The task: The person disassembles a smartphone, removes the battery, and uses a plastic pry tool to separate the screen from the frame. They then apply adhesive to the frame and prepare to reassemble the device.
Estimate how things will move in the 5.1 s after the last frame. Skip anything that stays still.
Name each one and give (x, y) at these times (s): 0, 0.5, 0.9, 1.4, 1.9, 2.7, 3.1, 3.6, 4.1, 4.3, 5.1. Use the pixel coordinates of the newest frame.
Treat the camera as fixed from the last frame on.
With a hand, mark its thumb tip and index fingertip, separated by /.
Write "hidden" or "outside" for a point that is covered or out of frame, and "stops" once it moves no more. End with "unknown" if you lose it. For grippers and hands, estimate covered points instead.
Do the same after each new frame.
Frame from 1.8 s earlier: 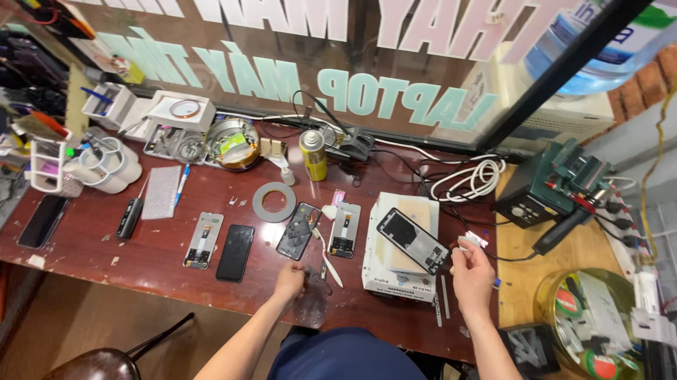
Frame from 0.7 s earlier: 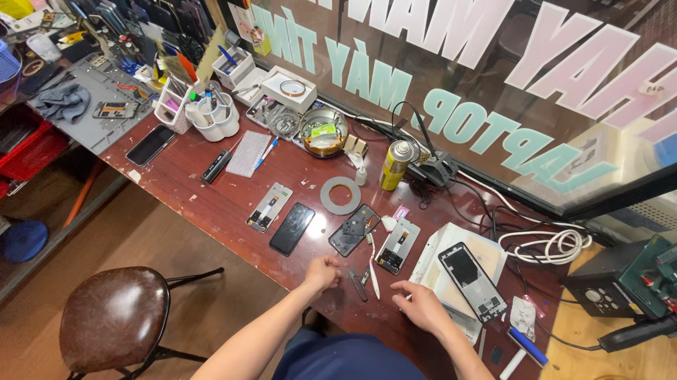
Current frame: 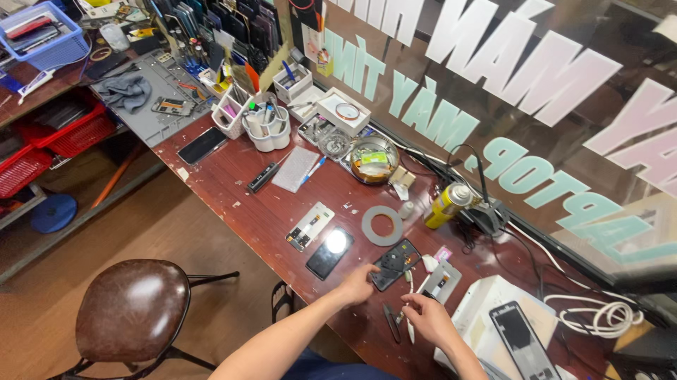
wide yellow glue tube: hidden (249, 105) (249, 105) (249, 105) (272, 119) (283, 150) (281, 154) (259, 129) (236, 116) (233, 101) (194, 52)
left hand: (369, 288)/(377, 272) (334, 256)/(336, 251) (293, 202)/(291, 205) (231, 125)/(234, 130) (211, 80)/(214, 82) (212, 73)/(220, 76) (230, 96)/(234, 101) (218, 79)/(218, 80) (225, 77)/(227, 60) (225, 68)/(227, 62) (224, 81)/(229, 79)
right hand: (405, 310)/(404, 300) (341, 255)/(341, 248) (302, 204)/(303, 199) (248, 135)/(251, 126) (230, 109)/(235, 109) (235, 80)/(226, 88) (244, 100)/(241, 109) (224, 89)/(227, 95) (214, 81)/(219, 92) (212, 75)/(219, 80) (206, 52)/(215, 50)

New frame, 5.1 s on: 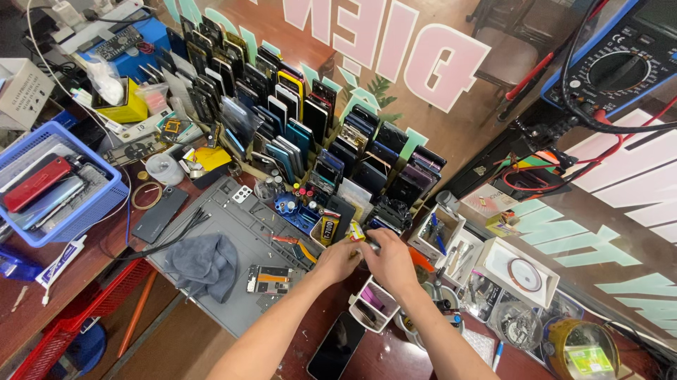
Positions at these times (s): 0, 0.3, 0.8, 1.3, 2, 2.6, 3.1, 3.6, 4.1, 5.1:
slim yellow glue tube: hidden hidden hidden hidden (409, 311) outside outside outside outside outside
left hand: (360, 257)/(362, 248) (369, 273)/(372, 262) (353, 250)/(358, 238) (347, 245)/(342, 243) (408, 316)/(403, 309) outside outside outside outside outside
right hand: (361, 244)/(368, 233) (397, 265)/(398, 258) (394, 283)/(394, 278) (400, 300)/(398, 296) (441, 341)/(444, 319) outside outside outside outside outside

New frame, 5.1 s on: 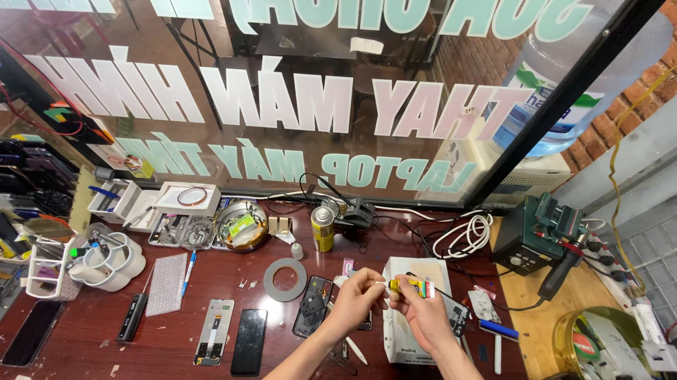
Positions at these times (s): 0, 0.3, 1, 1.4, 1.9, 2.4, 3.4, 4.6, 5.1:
black phone frame: (453, 311) (453, 311) (453, 311) (453, 311) (453, 311) (453, 311) (414, 309) stops
slim yellow glue tube: (413, 286) (402, 286) (421, 272) (439, 272) (456, 269) (452, 277) (448, 279) (441, 280) (441, 281)
small white glue cap: (380, 283) (377, 283) (344, 288) (343, 300) (342, 314) (341, 327) stops
left hand: (380, 285)/(381, 285) (371, 273)/(373, 291) (334, 274)/(337, 284) (331, 316)/(331, 322) (328, 315)/(329, 319) (412, 306)/(423, 307) (406, 309)/(400, 302) (407, 308)/(403, 301) (409, 308)/(406, 309)
right hand: (406, 281)/(398, 278) (396, 286)/(388, 279) (416, 270)/(407, 266) (434, 269)/(428, 270) (451, 268)/(444, 267) (443, 277)/(440, 275) (443, 278)/(439, 274) (437, 277)/(434, 274) (437, 279)/(436, 275)

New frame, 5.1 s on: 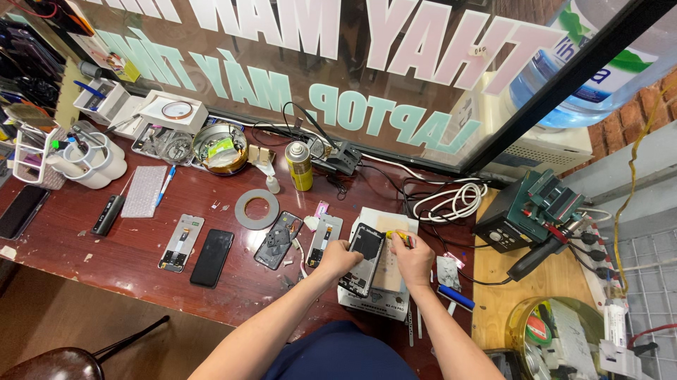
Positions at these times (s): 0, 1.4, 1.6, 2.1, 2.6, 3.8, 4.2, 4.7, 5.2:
black phone frame: (363, 259) (369, 251) (374, 251) (379, 253) stops
slim yellow glue tube: (400, 237) (413, 236) (415, 235) (401, 229) (400, 230) (396, 232) (396, 235) (397, 238) (398, 242)
left hand: (361, 257)/(359, 258) (369, 249)/(364, 246) (371, 245)/(362, 247) (375, 244)/(370, 244) stops
right hand: (395, 235)/(396, 232) (409, 234)/(410, 230) (408, 235)/(410, 228) (398, 228)/(400, 220) (398, 228)/(399, 221) (396, 231)/(398, 230) (396, 233)/(398, 232) (397, 236)/(400, 235) (398, 240)/(400, 239)

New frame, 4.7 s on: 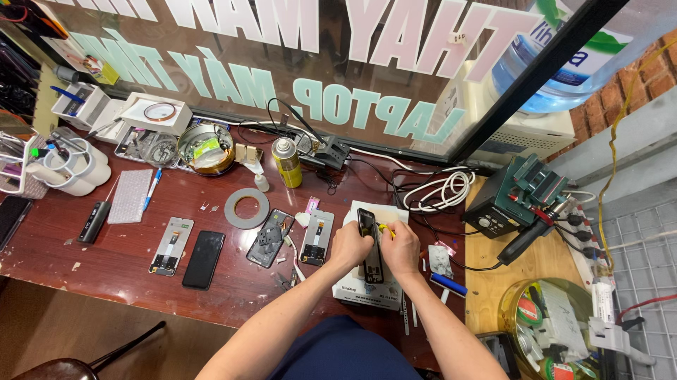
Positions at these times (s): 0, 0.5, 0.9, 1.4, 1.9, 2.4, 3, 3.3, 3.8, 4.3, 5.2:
black phone frame: (370, 246) (370, 246) (370, 245) (371, 246) (370, 246) (370, 246) (371, 246) (371, 245) (371, 245) (361, 219) (361, 219)
slim yellow glue tube: (387, 230) (388, 234) (389, 237) (390, 242) (390, 248) (392, 252) (394, 258) (395, 261) (397, 266) (408, 248) (391, 234)
left hand: (367, 237)/(361, 236) (367, 238)/(361, 237) (367, 238)/(361, 237) (367, 238)/(360, 237) (366, 238)/(360, 237) (366, 239)/(361, 238) (366, 238)/(360, 237) (367, 239)/(362, 238) (367, 239)/(362, 238) (359, 212)/(353, 215) (360, 220)/(352, 213)
right hand: (387, 228)/(390, 227) (388, 232)/(390, 231) (389, 236)/(390, 235) (389, 240)/(391, 239) (389, 245)/(391, 244) (391, 249)/(392, 248) (392, 255)/(394, 254) (393, 258)/(395, 257) (394, 264)/(396, 264) (400, 248)/(401, 240) (386, 231)/(388, 228)

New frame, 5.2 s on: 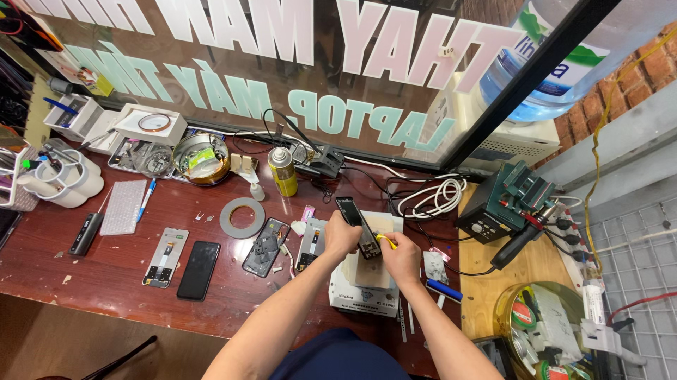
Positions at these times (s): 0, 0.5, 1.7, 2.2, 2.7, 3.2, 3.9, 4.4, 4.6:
black phone frame: (359, 227) (358, 227) (360, 229) (360, 228) (358, 228) (358, 224) (346, 220) (351, 223) (352, 223)
slim yellow glue tube: (388, 242) (387, 241) (391, 249) (391, 252) (394, 256) (395, 253) (398, 243) (388, 241) (388, 240)
right hand: (384, 239)/(386, 236) (384, 239)/(386, 236) (389, 245)/(392, 247) (391, 249)/(395, 251) (395, 253)/(396, 254) (394, 251)/(397, 251) (393, 243)/(396, 244) (386, 238)/(389, 240) (386, 238)/(389, 240)

